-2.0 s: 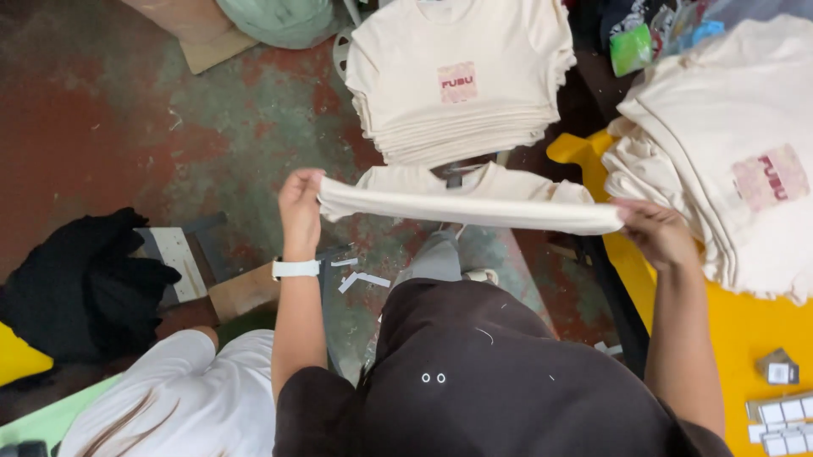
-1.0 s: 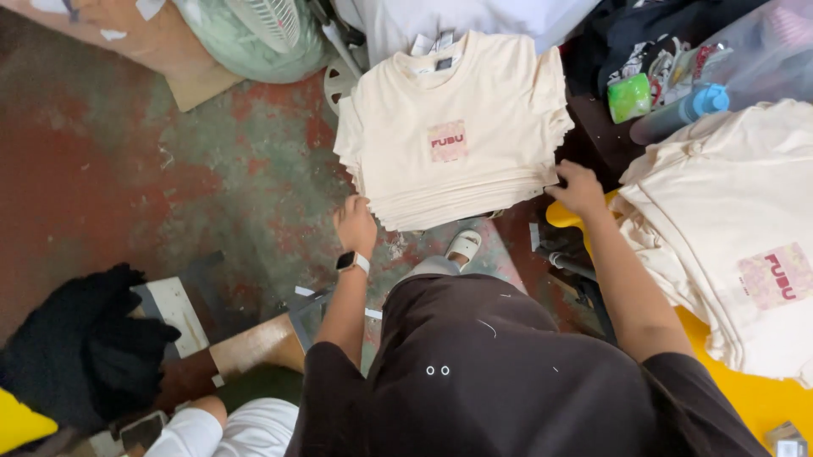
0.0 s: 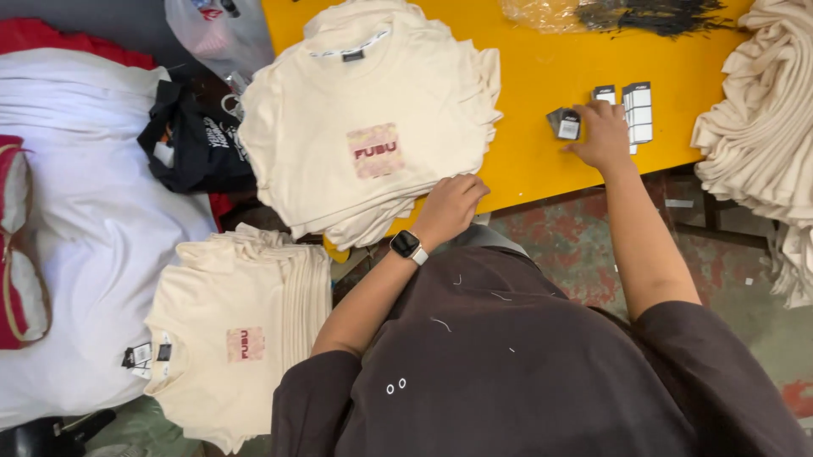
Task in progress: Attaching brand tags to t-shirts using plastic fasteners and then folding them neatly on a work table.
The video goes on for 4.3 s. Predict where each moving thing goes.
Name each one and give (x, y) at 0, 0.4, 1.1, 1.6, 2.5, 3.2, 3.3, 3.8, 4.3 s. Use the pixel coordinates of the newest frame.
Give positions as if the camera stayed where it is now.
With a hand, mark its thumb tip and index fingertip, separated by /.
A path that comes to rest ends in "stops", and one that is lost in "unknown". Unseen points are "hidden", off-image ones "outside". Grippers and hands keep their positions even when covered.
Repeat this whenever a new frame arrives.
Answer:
small barcode tag: (568, 126) (563, 130) (576, 123) (593, 72) hidden (454, 122) (431, 121) (364, 113) hidden
long black-and-white brand tag: (605, 96) (605, 96) (616, 107) (592, 83) hidden (448, 140) (426, 144) (356, 142) hidden
black string fastener: hidden hidden hidden (680, 1) (652, 29) (455, 86) (447, 77) (366, 102) (353, 103)
left hand: (475, 197)/(484, 195) (557, 146)/(544, 137) (587, 108)/(581, 112) (607, 54)/(605, 29) (570, 64)/(589, 59) (445, 124)/(445, 111) (422, 124)/(416, 104) (352, 116)/(343, 95) (339, 115)/(340, 96)
right hand: (566, 149)/(576, 109) (572, 141)/(571, 107) (629, 80)/(630, 71) outside (666, 22)/(658, 25) (468, 43)/(458, 35) (455, 42)/(452, 32) (368, 101)/(369, 105) (364, 104)/(360, 86)

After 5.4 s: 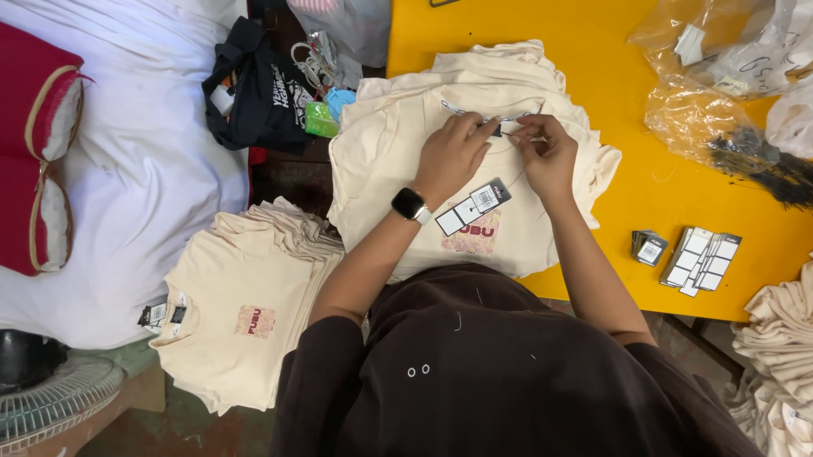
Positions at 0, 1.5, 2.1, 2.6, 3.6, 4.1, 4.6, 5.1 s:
cream FUBU t-shirt: (470, 188) (470, 188) (470, 188) (470, 188) (470, 188) (473, 192) (494, 258) (389, 276)
small barcode tag: (489, 196) (499, 173) (472, 158) (468, 162) (482, 174) (482, 174) hidden hidden
long black-and-white brand tag: (466, 211) (485, 201) (476, 184) (471, 188) (477, 203) (477, 203) (477, 203) hidden
black string fastener: (518, 165) (504, 145) (469, 130) (464, 139) (482, 142) (482, 142) hidden hidden
left hand: (483, 140)/(493, 126) (488, 199)/(503, 199) (457, 139)/(456, 133) (456, 142)/(453, 137) (397, 159)/(400, 143) (331, 226)/(331, 224) (316, 290)/(314, 294) (175, 398)/(136, 412)
right hand: (513, 136)/(520, 121) (496, 140)/(500, 114) (471, 121)/(469, 124) (472, 128)/(469, 140) (619, 195)/(620, 192) (607, 241)/(610, 245) (683, 211)/(713, 207) (606, 36)/(609, 33)

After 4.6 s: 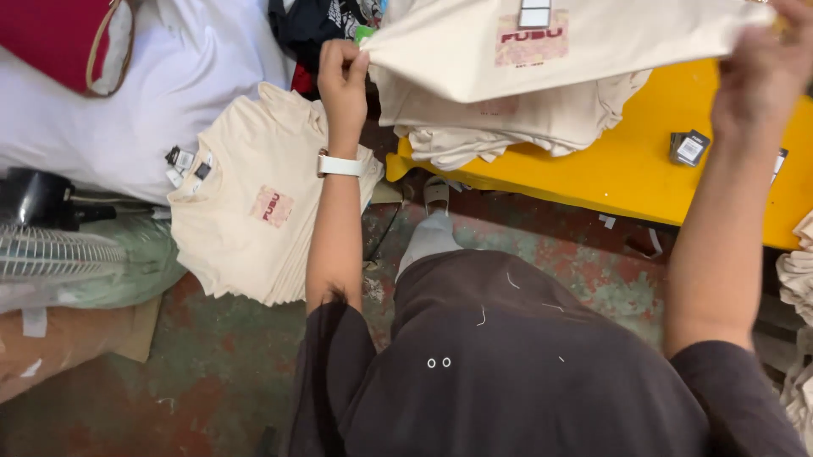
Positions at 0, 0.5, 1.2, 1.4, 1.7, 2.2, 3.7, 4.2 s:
cream FUBU t-shirt: (546, 38) (426, 114) (392, 274) (335, 277) (228, 214) (224, 178) (281, 188) (281, 188)
small barcode tag: (691, 149) (691, 149) (691, 149) (691, 149) (691, 149) (691, 149) (691, 149) (721, 133)
left hand: (363, 50)/(359, 63) (200, 139)/(165, 114) (280, 375)/(278, 370) (215, 401)/(197, 399) (67, 330)/(44, 338) (232, 312)/(225, 299) (393, 141)/(389, 116) (639, 177)/(645, 167)
right hand: (740, 34)/(774, 10) outside (472, 155)/(471, 150) (430, 132)/(409, 103) (283, 8)/outside (327, 95)/(322, 95) (503, 200)/(501, 199) (696, 153)/(730, 115)

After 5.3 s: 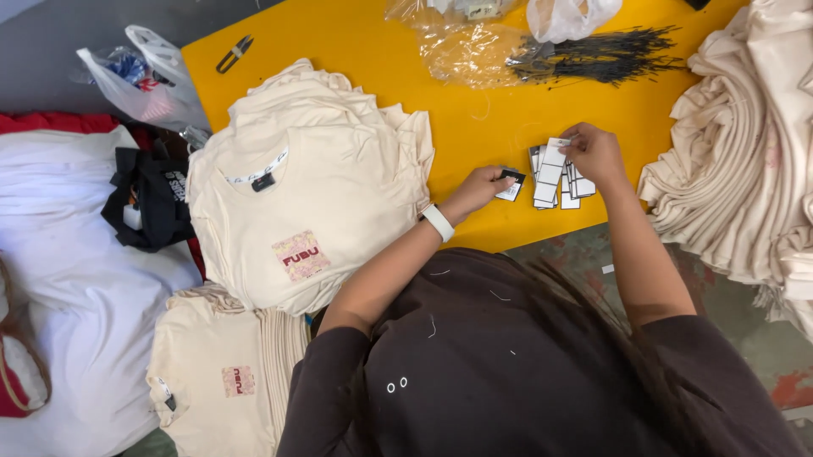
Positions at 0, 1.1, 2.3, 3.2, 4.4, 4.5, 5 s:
small barcode tag: (509, 185) (482, 163) (427, 198) hidden (284, 214) (282, 215) (294, 217)
long black-and-white brand tag: (553, 163) (477, 195) (430, 223) hidden (285, 240) (284, 240) (293, 242)
black string fastener: hidden (637, 48) (470, 169) (317, 232) (276, 185) (273, 187) (281, 194)
left hand: (512, 183)/(511, 189) (485, 164)/(475, 149) (427, 205)/(413, 189) (321, 240)/(323, 229) (279, 217)/(268, 206) (277, 217)/(268, 207) (272, 183)/(270, 180)
right hand: (562, 151)/(562, 137) (657, 39)/(650, 39) (469, 166)/(472, 161) (330, 224)/(332, 230) (279, 173)/(268, 163) (276, 174)/(265, 164) (273, 181)/(262, 166)

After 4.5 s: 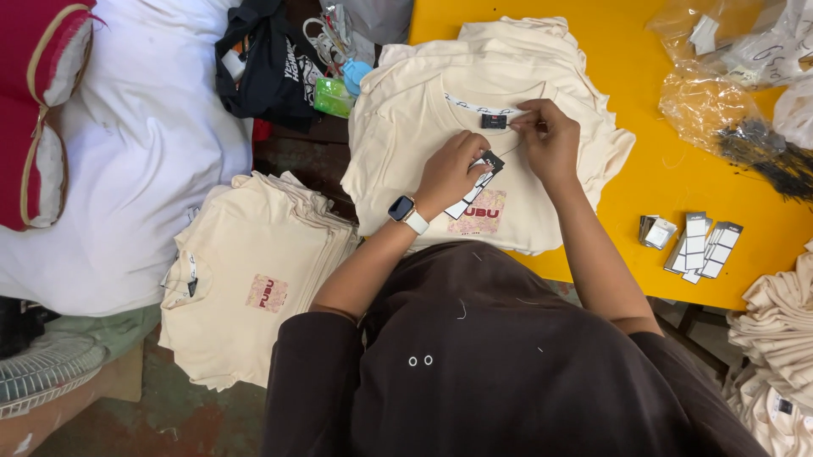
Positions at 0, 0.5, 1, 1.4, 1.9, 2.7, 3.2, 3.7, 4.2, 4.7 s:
cream FUBU t-shirt: (470, 171) (470, 171) (470, 171) (470, 171) (470, 171) (470, 171) (470, 171) (482, 178) (508, 205) (442, 284)
small barcode tag: (486, 165) (498, 173) (502, 164) (492, 160) (472, 153) (473, 152) (477, 147) (477, 147) (477, 147) hidden
long black-and-white brand tag: (470, 190) (480, 197) (512, 172) (503, 167) (480, 180) (477, 182) (484, 178) (484, 178) (484, 178) hidden
black string fastener: (513, 135) (518, 147) (515, 138) (499, 133) (478, 129) (475, 133) (480, 124) (480, 124) hidden hidden
left hand: (487, 166)/(487, 151) (498, 128)/(500, 124) (489, 196)/(510, 202) (489, 189)/(501, 193) (471, 134)/(469, 131) (469, 133)/(472, 137) (286, 136)/(277, 126) (349, 214)/(349, 213) (347, 226)/(333, 223) (199, 418)/(162, 441)
right hand: (515, 123)/(518, 107) (513, 128)/(521, 109) (515, 130)/(514, 117) (482, 121)/(482, 112) (483, 122)/(486, 126) (470, 127)/(479, 132) (613, 215)/(609, 226) (611, 222)/(619, 229) (684, 195)/(711, 184) (661, 167)/(711, 154)

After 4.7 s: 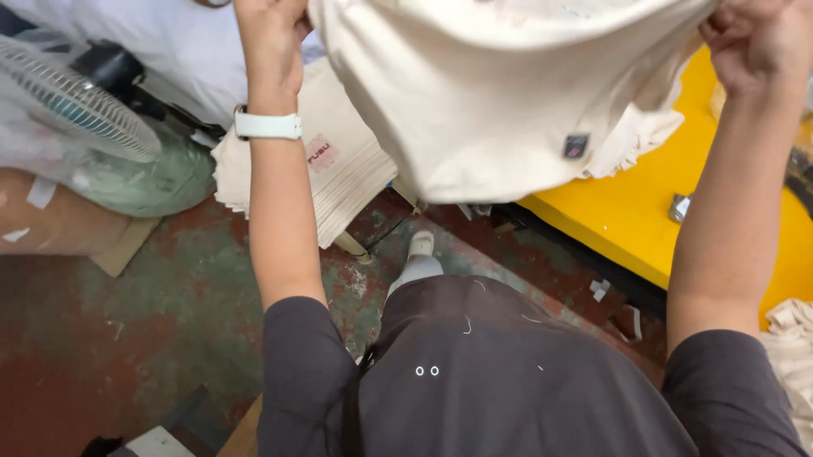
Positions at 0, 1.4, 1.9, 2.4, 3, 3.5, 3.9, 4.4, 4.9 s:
cream FUBU t-shirt: (502, 95) (434, 269) (381, 172) (307, 124) (297, 130) (315, 135) stops
small barcode tag: (682, 208) (682, 208) (682, 208) (682, 208) (682, 208) (682, 208) (682, 208) (696, 209) (704, 207)
left hand: outside (322, 255)/(327, 246) (221, 249)/(221, 247) (119, 157)/(77, 148) (261, 226)/(260, 218) (343, 158)/(374, 172) (477, 126)/(472, 153) (650, 206)/(647, 210) (705, 212)/(692, 204)
right hand: (719, 5)/outside (513, 186)/(508, 187) (499, 88)/(498, 65) outside (403, 106)/(393, 99) (456, 144)/(455, 172) (544, 215)/(532, 225) (684, 221)/(712, 201) (704, 214)/(730, 192)

